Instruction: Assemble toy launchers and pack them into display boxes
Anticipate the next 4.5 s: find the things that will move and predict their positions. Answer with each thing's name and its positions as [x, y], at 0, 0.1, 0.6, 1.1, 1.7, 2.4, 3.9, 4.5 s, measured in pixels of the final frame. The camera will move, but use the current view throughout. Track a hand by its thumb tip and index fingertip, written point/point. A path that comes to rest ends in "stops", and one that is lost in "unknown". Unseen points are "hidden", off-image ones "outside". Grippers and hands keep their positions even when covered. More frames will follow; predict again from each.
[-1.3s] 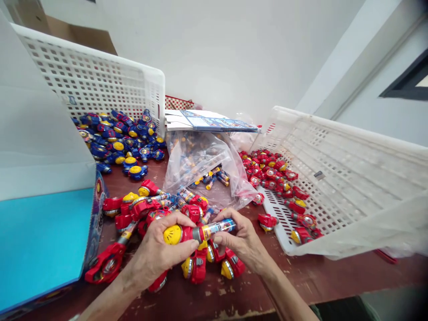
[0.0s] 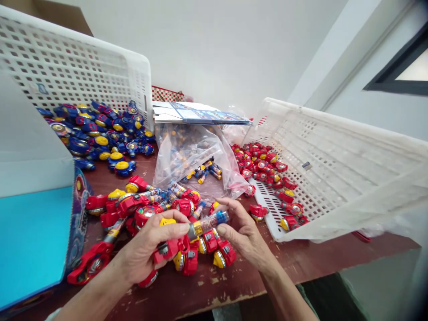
red toy launcher with tube handle: [184, 239] [186, 240] [192, 237] [219, 210] [216, 209] stops
red launcher head: [258, 212] [258, 212] [258, 212] [255, 210] [182, 209] [148, 209] [174, 226] [186, 229]
clear tube handle with blue cap: hidden hidden hidden hidden hidden [203, 183] [201, 229] [200, 211]
left hand: [189, 224]/[185, 225] [190, 224]/[186, 228] [206, 237]/[199, 236] [219, 222]/[221, 208] [193, 210]/[185, 200] [152, 201]/[151, 196] [181, 226]/[179, 221] [183, 218]/[182, 210]
right hand: [220, 228]/[218, 201] [218, 228]/[216, 200] [217, 234]/[218, 228] [255, 214]/[252, 204] [207, 188]/[200, 182] [201, 186]/[199, 183] [204, 232]/[200, 237] [237, 193]/[234, 197]

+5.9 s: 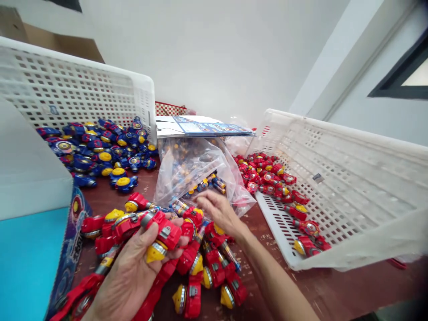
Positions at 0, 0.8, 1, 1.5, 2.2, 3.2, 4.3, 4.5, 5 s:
red launcher head: [163, 236] [152, 260] [155, 271] [158, 278] [166, 281] [172, 274] hidden hidden hidden
red launcher head: hidden hidden hidden hidden hidden hidden [259, 215] [212, 235] [138, 249]
clear tube handle with blue cap: hidden [193, 218] [197, 240] [203, 258] [205, 267] [207, 260] hidden hidden hidden
left hand: [162, 229]/[166, 221] [169, 247]/[170, 235] [179, 269]/[181, 258] [181, 283]/[183, 266] [182, 280]/[187, 264] [187, 274]/[196, 255] [225, 241]/[225, 214] [214, 233]/[207, 207] [151, 236]/[155, 228]
right hand: [198, 201]/[192, 203] [203, 208]/[198, 205] [197, 246]/[194, 233] [206, 265]/[199, 252] [204, 270]/[203, 261] [214, 256]/[208, 256] [255, 222]/[254, 200] [210, 250]/[215, 199] [193, 170]/[194, 168]

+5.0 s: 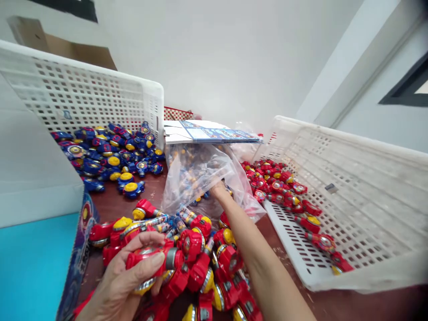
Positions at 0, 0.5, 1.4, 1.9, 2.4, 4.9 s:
red launcher head: [150, 263] [145, 261] [160, 290] [166, 286] [164, 263] hidden
clear tube handle with blue cap: hidden [218, 191] [202, 281] [205, 280] [210, 260] hidden
left hand: [164, 250]/[166, 239] [157, 245]/[157, 241] [183, 276]/[174, 278] [191, 274]/[185, 274] [185, 259]/[181, 262] [168, 257]/[159, 234]
right hand: [201, 176]/[202, 174] [212, 189]/[213, 188] [208, 282]/[202, 278] [209, 273]/[201, 289] [210, 273]/[206, 266] [216, 196]/[217, 194]

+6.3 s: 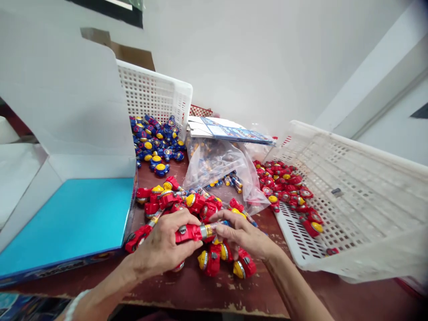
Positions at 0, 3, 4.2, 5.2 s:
blue launcher head: hidden [178, 157] [185, 173] [183, 170]
clear tube handle with blue cap: hidden [220, 186] [204, 184] [195, 172]
left hand: [201, 238]/[202, 230] [182, 146]/[183, 152] [197, 170]/[194, 168] [172, 152]/[169, 142]
right hand: [219, 228]/[214, 226] [217, 180]/[217, 179] [205, 177]/[201, 180] [197, 166]/[196, 171]

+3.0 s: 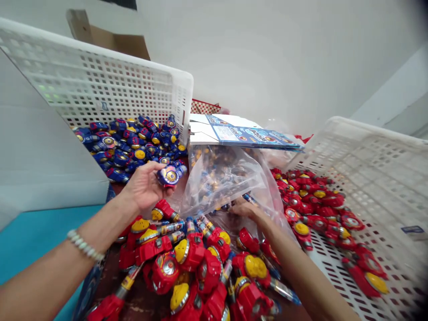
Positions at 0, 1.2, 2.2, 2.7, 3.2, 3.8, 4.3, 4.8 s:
blue launcher head: [170, 175] [173, 210] [178, 192] stops
blue launcher head: hidden hidden hidden [151, 171] [172, 171] [185, 213] [185, 209] [184, 208]
clear tube handle with blue cap: [227, 207] [202, 225] [194, 194] [185, 201] stops
clear tube handle with blue cap: hidden hidden hidden [241, 203] [239, 202] [217, 222] [209, 229] [206, 224]
left hand: [169, 167]/[172, 172] [180, 226]/[180, 213] [161, 168]/[158, 154] [166, 182]/[159, 171] [178, 164]/[174, 163] [195, 205]/[188, 206] [193, 214]/[189, 211] [194, 212]/[189, 209]
right hand: [223, 202]/[223, 199] [197, 232]/[194, 228] [193, 192]/[193, 197] [234, 198]/[234, 199] [232, 200]/[235, 200] [208, 231]/[209, 221] [204, 237]/[209, 243] [202, 230]/[206, 236]

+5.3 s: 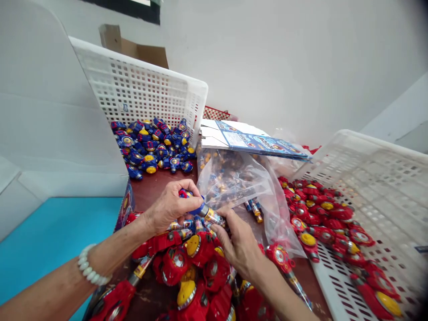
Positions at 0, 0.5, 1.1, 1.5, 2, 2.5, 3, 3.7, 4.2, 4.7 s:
blue launcher head: [192, 202] [190, 198] [192, 195] [186, 211] [191, 213] stops
blue launcher head: hidden hidden hidden hidden [176, 163] [175, 176] [179, 179] [191, 188] [198, 185] [203, 176]
clear tube handle with blue cap: [215, 218] [213, 215] [210, 204] [204, 213] [210, 218] stops
clear tube handle with blue cap: hidden hidden hidden hidden [252, 207] [247, 209] [252, 213] [217, 211] [220, 212] [220, 197]
left hand: [205, 203]/[198, 201] [200, 195]/[194, 194] [200, 191]/[195, 191] [191, 167]/[191, 164] [182, 167]/[180, 158] [184, 177]/[181, 173] unknown
right hand: [212, 226]/[213, 224] [218, 207]/[214, 220] [214, 206]/[215, 215] [209, 209]/[205, 210] [256, 208]/[254, 204] [244, 216]/[241, 210] [250, 208]/[252, 212] [222, 219]/[218, 205] [225, 216]/[220, 214] [223, 200]/[219, 209]

